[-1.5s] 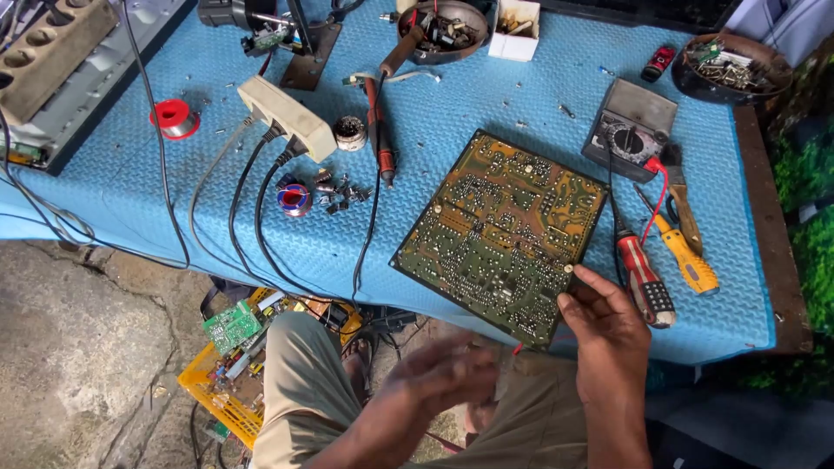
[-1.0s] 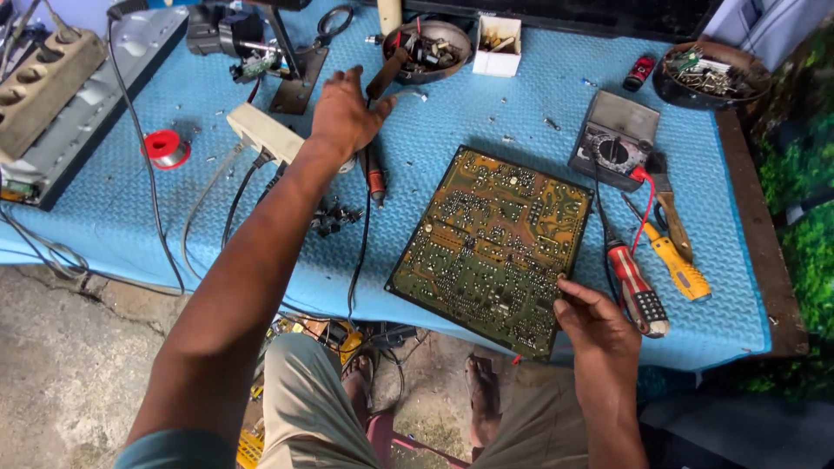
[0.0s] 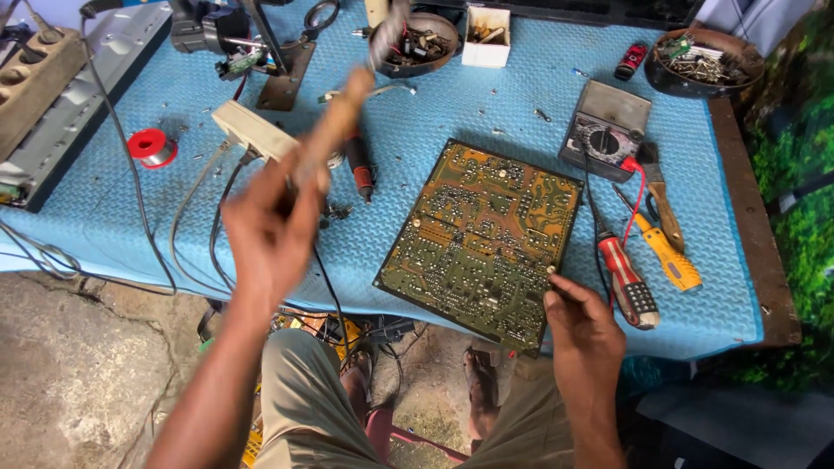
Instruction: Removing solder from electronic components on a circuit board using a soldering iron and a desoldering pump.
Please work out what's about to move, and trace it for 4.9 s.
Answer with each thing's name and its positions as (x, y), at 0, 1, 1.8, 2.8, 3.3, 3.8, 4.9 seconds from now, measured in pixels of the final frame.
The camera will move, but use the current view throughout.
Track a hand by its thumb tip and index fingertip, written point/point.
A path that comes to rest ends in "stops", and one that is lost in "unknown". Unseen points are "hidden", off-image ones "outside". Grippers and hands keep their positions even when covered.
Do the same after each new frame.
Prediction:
wooden-handled soldering iron: (341, 111) (457, 346) (492, 364) (665, 304) (675, 305) (571, 271) (435, 173)
small round white flux jar: (328, 147) (328, 147) (328, 147) (328, 147) (329, 145) (402, 184) (404, 192)
left hand: (317, 177)/(308, 145) (423, 411)/(422, 368) (460, 432)/(458, 386) (346, 192)/(341, 138) (334, 158)/(339, 152) (402, 211)/(414, 148) (363, 268)/(352, 235)
right hand: (549, 300)/(553, 279) (510, 333)/(493, 319) (503, 422)/(493, 417) (677, 376)/(708, 373) (717, 402)/(727, 339) (600, 302)/(599, 266) (440, 173)/(439, 175)

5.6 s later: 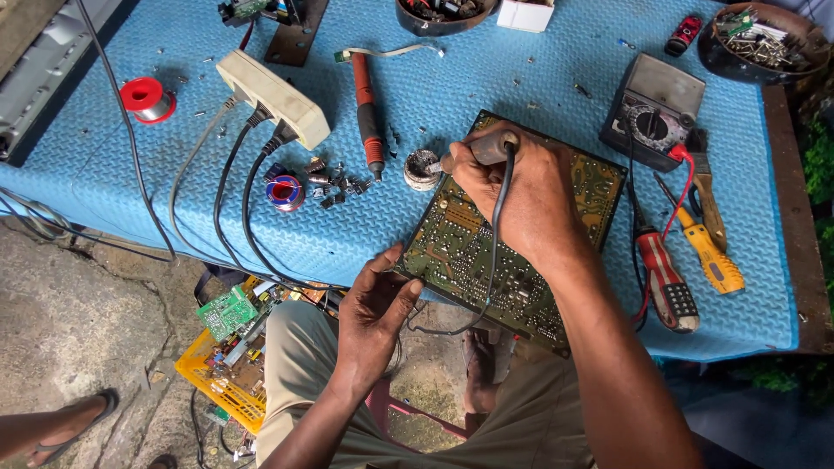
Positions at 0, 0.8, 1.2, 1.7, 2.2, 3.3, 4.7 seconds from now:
large green and orange circuit board: (508, 234) (524, 234) (531, 236) (571, 179) (550, 216) (525, 236) (523, 235)
wooden-handled soldering iron: (472, 152) (600, 316) (616, 337) (819, 215) (728, 292) (622, 380) (548, 375)
left hand: (417, 288)/(402, 252) (414, 270)/(416, 267) (418, 275)/(417, 280) (453, 243)/(466, 227) (501, 269)/(513, 282) (480, 294)/(501, 290) (484, 294)/(501, 294)
right hand: (456, 146)/(469, 169) (571, 379)/(589, 360) (597, 407)/(599, 359) (698, 246)/(802, 231) (627, 315)/(707, 307) (631, 432)/(661, 394) (547, 413)/(547, 382)

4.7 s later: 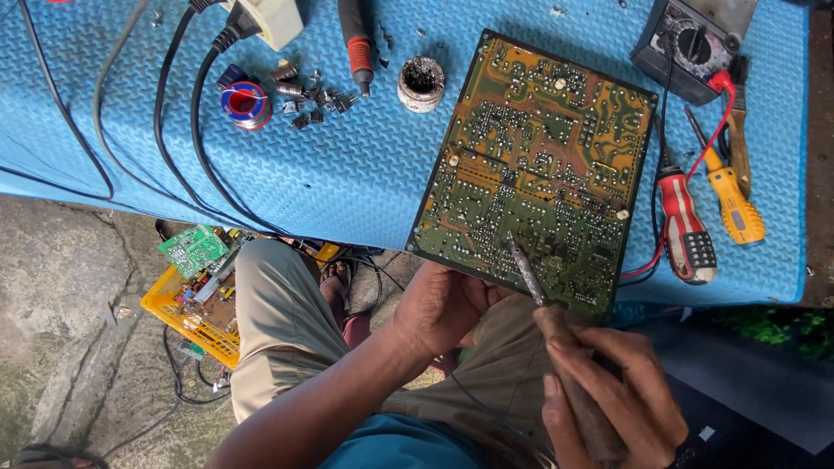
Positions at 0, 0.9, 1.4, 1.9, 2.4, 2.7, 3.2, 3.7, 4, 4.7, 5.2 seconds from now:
wooden-handled soldering iron: (556, 336) (549, 335) (549, 336) (543, 334) stops
left hand: (481, 240)/(500, 240) (478, 236)/(501, 239) (477, 234)/(503, 240) (478, 231)/(507, 242) (480, 229)/(508, 236) (475, 224)/(502, 229) (486, 237)/(507, 243) (484, 236)/(508, 240) (485, 232)/(510, 236) (477, 225)/(500, 223) (477, 251)/(495, 229)
right hand: (553, 377)/(556, 344) (550, 379)/(529, 352) (551, 380)/(525, 355) (552, 383)/(515, 357) stops

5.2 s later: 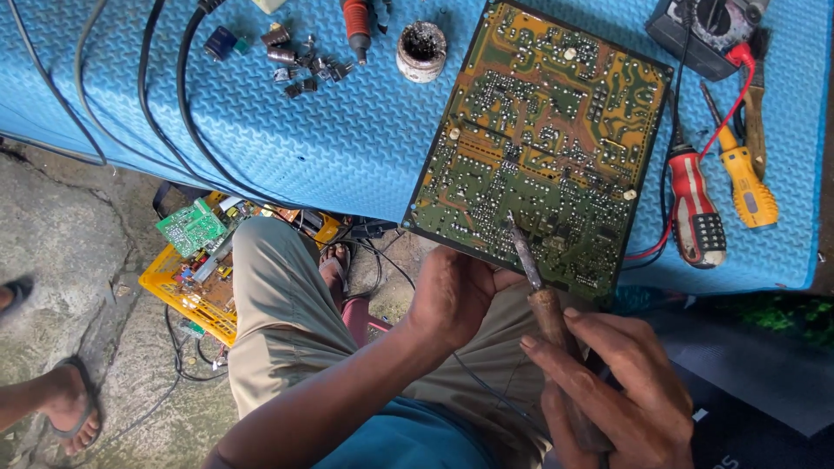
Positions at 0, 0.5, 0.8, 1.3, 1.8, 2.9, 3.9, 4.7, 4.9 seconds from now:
large green and orange circuit board: (538, 147) (542, 149) (541, 150) (543, 150) (542, 149) (544, 149) (544, 149) (561, 141) (593, 123)
wooden-handled soldering iron: (551, 319) (555, 322) (552, 319) (552, 319) (554, 318) (638, 319) (639, 305) (742, 272) outside
dark brown capacitor: hidden hidden hidden hidden hidden (431, 274) (311, 91) stops
left hand: (486, 236)/(506, 214) (474, 258)/(458, 282) (483, 261)/(484, 253) (496, 268)/(499, 247) (503, 265)/(493, 254) (417, 281)/(434, 263) (323, 134)/(324, 120) (436, 254)/(434, 219) (451, 233)/(451, 183)
right hand: (562, 366)/(526, 341) (560, 370)/(533, 343) (554, 370)/(530, 340) (556, 375)/(533, 341) (556, 373)/(533, 338) (611, 360)/(634, 348) (594, 356)/(643, 337) (633, 277)/(680, 287) (708, 237)/(801, 242)

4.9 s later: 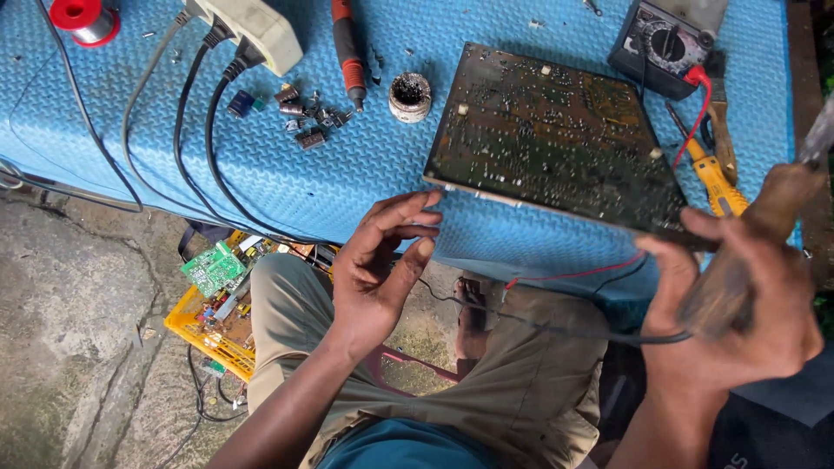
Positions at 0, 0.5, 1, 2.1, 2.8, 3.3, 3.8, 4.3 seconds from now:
large green and orange circuit board: (550, 141) (574, 123) (545, 157) (530, 169) (529, 167) stops
wooden-handled soldering iron: (769, 215) (807, 199) (723, 236) (531, 330) (514, 316) stops
left hand: (428, 243)/(425, 200) (449, 190)/(473, 173) (419, 192)/(463, 197) (426, 233)/(455, 226) (429, 230)/(453, 223) (426, 227)/(452, 221) (426, 227)/(453, 218) (417, 233)/(449, 225)
right hand: (652, 228)/(726, 225) (693, 188)/(786, 171) (621, 269)/(682, 251) (536, 370)/(555, 333) (514, 349)/(520, 316) stops

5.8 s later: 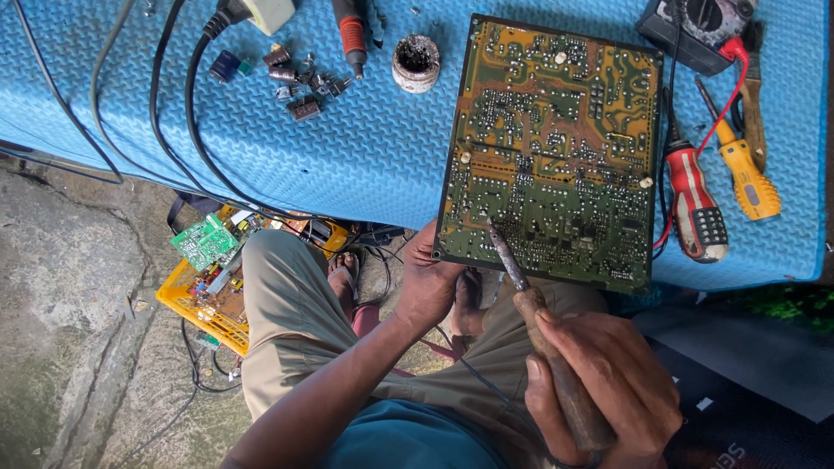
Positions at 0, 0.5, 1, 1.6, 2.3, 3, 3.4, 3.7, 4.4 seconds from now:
large green and orange circuit board: (551, 151) (550, 151) (549, 151) (551, 149) (550, 150) (550, 150) (555, 153) (581, 142) (621, 89)
wooden-handled soldering iron: (540, 322) (546, 322) (545, 322) (545, 319) (595, 314) (659, 292) (647, 278) (738, 248) outside
dark capacitor with grey stripe: hidden hidden hidden hidden (334, 176) (301, 129) (280, 100) stops
left hand: (475, 245)/(482, 228) (481, 254)/(485, 230) (489, 247)/(483, 228) (485, 242)/(481, 229) (345, 194)/(328, 180) (265, 102)/(258, 86) (260, 148)/(248, 129) (261, 156)/(244, 135) (412, 201)/(425, 169)
right hand: (538, 357)/(543, 322) (546, 358)/(551, 322) (546, 358)/(552, 322) (544, 358)/(548, 318) (588, 350)/(610, 325) (583, 304)/(611, 307) (581, 286)/(602, 288) (628, 262)/(681, 254) (756, 162)/outside

